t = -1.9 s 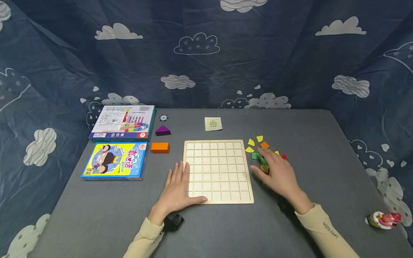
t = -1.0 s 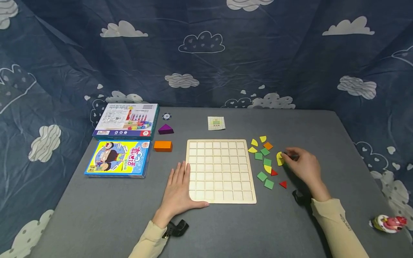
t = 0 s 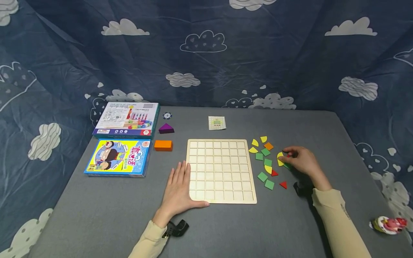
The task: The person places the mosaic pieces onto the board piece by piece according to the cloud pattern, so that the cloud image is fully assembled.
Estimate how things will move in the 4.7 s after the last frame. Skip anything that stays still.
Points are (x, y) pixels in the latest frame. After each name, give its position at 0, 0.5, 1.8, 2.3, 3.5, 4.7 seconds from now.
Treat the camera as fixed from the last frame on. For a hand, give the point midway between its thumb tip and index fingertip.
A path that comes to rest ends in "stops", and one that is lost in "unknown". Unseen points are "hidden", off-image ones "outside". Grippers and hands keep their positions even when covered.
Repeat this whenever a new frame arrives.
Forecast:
yellow quarter-circle tile: (280, 155) (279, 153) (280, 152) (284, 152) (221, 153) (210, 152)
right hand: (285, 155) (285, 153) (283, 153) (285, 153) (229, 152) (217, 150)

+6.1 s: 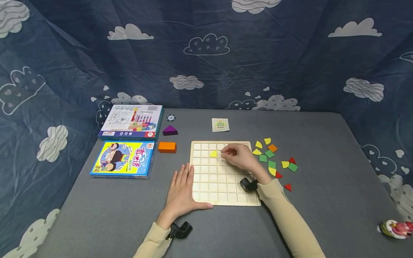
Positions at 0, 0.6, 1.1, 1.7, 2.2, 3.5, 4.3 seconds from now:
orange square tile: (272, 148) hidden hidden (273, 147) (273, 146) (250, 147) (225, 152)
right hand: (227, 154) (259, 148) (276, 147) (277, 148) (275, 147) (257, 148) (233, 150)

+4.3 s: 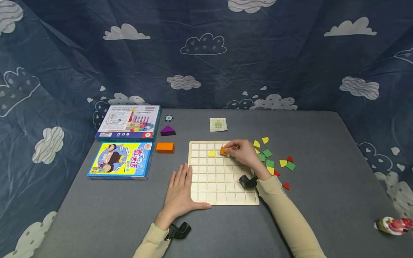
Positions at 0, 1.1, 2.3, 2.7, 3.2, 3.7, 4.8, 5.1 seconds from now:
right hand: (231, 149) (226, 151) (227, 153) (237, 149) (257, 141) stops

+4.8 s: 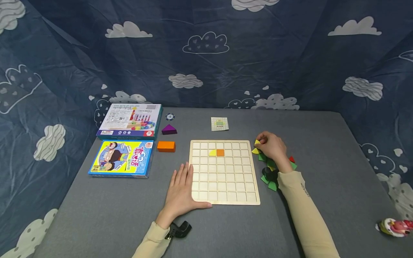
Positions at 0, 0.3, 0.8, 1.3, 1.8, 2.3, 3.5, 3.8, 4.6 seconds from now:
yellow quarter-circle tile: (257, 143) (257, 142) (246, 144) (232, 151) (228, 153) stops
right hand: (262, 142) (261, 141) (252, 145) (239, 149) (235, 151) (234, 151) (237, 153) (237, 154) (261, 148)

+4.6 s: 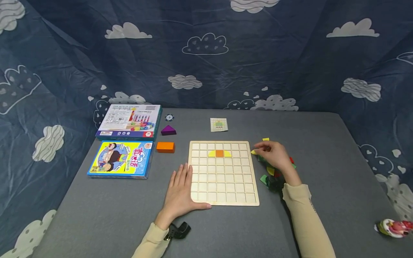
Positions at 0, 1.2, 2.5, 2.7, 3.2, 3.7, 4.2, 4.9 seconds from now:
yellow quarter-circle tile: (254, 152) (256, 150) (257, 150) (253, 151) (232, 154) (218, 157) (208, 159) (205, 159)
right hand: (260, 148) (262, 150) (260, 151) (255, 152) (238, 156) (222, 159) (213, 160) (209, 160)

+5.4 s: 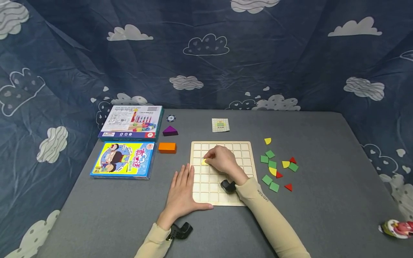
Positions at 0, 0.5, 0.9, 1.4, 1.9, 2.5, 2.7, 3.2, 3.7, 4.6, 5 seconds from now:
green square tile: (265, 159) (265, 159) (265, 159) (265, 159) (264, 159) (264, 159) (264, 158) (265, 159) (255, 157) (216, 160) (214, 161)
right hand: (211, 160) (212, 160) (215, 158) (236, 151) (262, 154) (269, 158) (269, 158) (269, 159) (259, 157) (224, 160) (222, 160)

